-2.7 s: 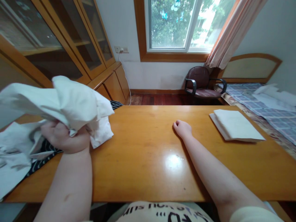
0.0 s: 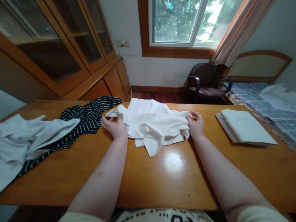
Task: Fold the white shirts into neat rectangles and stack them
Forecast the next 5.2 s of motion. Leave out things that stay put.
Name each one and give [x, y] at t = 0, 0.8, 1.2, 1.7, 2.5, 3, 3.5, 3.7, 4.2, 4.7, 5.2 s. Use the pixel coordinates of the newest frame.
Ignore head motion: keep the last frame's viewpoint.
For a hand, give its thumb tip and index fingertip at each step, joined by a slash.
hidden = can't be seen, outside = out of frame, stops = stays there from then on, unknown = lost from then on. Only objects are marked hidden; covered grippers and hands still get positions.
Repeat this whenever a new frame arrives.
left hand: [120, 116]/[108, 114] [136, 120]/[137, 120] [140, 120]/[140, 122] [143, 120]/[144, 120] [128, 114]/[130, 111] [120, 114]/[118, 111] [148, 127]/[146, 121] [142, 120]/[140, 117] [132, 114]/[132, 113] [116, 114]/[116, 113] [121, 115]/[107, 110]
right hand: [187, 116]/[189, 114] [174, 132]/[170, 120] [179, 121]/[177, 120] [179, 118]/[180, 115] [177, 121]/[179, 123] [187, 118]/[189, 115] [175, 126]/[182, 132] [173, 132]/[172, 125] [173, 129]/[178, 131] [179, 119]/[182, 121] [175, 125]/[175, 117]

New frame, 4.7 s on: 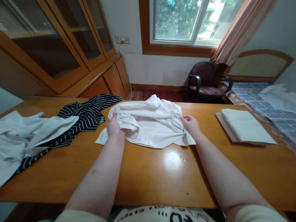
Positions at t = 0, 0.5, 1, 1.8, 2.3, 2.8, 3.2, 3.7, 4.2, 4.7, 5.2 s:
white collared shirt: [149, 123] [148, 125] [151, 127] [151, 127] [150, 127] [152, 130] [152, 136] [154, 138] [155, 137] [154, 139] [155, 140]
left hand: [116, 112]/[116, 111] [121, 113]/[106, 108] [143, 122]/[143, 123] [142, 122]/[144, 116] [141, 121]/[143, 117] [146, 125]/[145, 124] [149, 127]/[145, 131] [146, 127]/[145, 128] [147, 126]/[145, 127] [143, 121]/[144, 120] [148, 129]/[149, 120]
right hand: [180, 118]/[182, 120] [175, 124]/[175, 116] [177, 121]/[176, 126] [184, 118]/[186, 124] [181, 120]/[181, 119] [170, 126]/[170, 122] [187, 116]/[186, 120] [179, 126]/[176, 119] [210, 114]/[206, 113] [185, 122]/[183, 123] [175, 125]/[175, 121]

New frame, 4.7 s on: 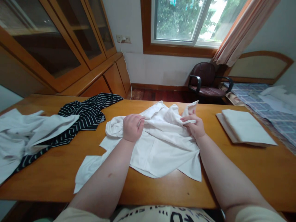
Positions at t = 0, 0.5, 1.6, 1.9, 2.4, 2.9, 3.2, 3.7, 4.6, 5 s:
white collared shirt: [155, 138] [156, 140] [157, 139] [158, 138] [158, 138] [157, 136] [156, 135] [156, 132] [158, 129] [157, 133]
left hand: [144, 120]/[145, 119] [149, 129]/[150, 119] [148, 123]/[150, 121] [137, 142]/[133, 119] [111, 135]/[115, 131] [114, 105]/[99, 95] [141, 127]/[142, 119] [142, 124]/[142, 115] [142, 128]/[145, 123] [141, 137]/[141, 126]
right hand: [186, 122]/[184, 123] [176, 125]/[175, 121] [177, 122]/[178, 119] [179, 121]/[180, 117] [178, 122]/[178, 117] [178, 122]/[178, 117] [179, 122]/[178, 117] [172, 127]/[174, 119] [177, 121]/[181, 113] [179, 123]/[181, 114]

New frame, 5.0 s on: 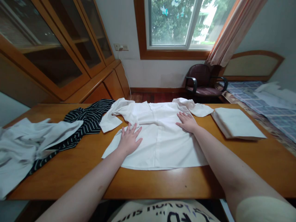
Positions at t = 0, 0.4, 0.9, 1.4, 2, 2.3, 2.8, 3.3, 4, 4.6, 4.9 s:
white collared shirt: [156, 134] [157, 137] [158, 138] [157, 140] [156, 141] [157, 141] [157, 142] stops
left hand: [141, 138]/[141, 128] [140, 141]/[136, 130] [134, 125]/[131, 123] [117, 129]/[114, 125] [147, 122]/[139, 114] [134, 117]/[131, 113] [141, 130]/[139, 122] [135, 126]/[128, 119] unknown
right hand: [176, 123]/[177, 114] [179, 121]/[178, 116] [181, 122]/[179, 117] [180, 123]/[180, 116] [180, 125]/[181, 117] [179, 125]/[181, 118] [180, 125]/[181, 118] [182, 123]/[183, 118] [177, 142]/[179, 130] [194, 148]/[197, 137] [194, 148]/[197, 137]

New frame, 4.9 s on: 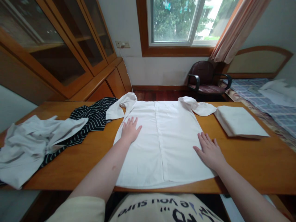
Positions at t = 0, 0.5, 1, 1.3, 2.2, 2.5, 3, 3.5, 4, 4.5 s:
white collared shirt: [160, 141] [159, 141] [158, 140] [158, 142] [158, 143] [159, 144] [157, 147] stops
left hand: [141, 126]/[137, 118] [135, 125]/[130, 118] [134, 126]/[130, 119] [134, 129]/[131, 121] [153, 117]/[149, 108] [153, 122]/[147, 112] [153, 126]/[148, 117] [153, 126]/[148, 118] [151, 126]/[147, 118] [150, 129]/[146, 120]
right hand: [195, 145]/[199, 134] [177, 131]/[181, 120] [173, 114]/[178, 108] [179, 118]/[185, 112] [181, 126]/[185, 119] [182, 128]/[187, 120] [182, 132]/[187, 126] [166, 123]/[168, 116] [168, 125]/[168, 118] [168, 121]/[172, 119]

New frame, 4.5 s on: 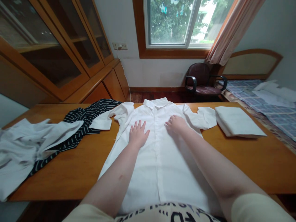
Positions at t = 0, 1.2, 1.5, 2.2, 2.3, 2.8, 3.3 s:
left hand: [148, 131]/[145, 122] [132, 113]/[128, 112] [138, 116]/[138, 113] [133, 117]/[127, 108] [134, 118]/[130, 110] [123, 116]/[123, 113] [137, 116]/[137, 119]
right hand: [166, 123]/[170, 120] [162, 124]/[165, 116] stops

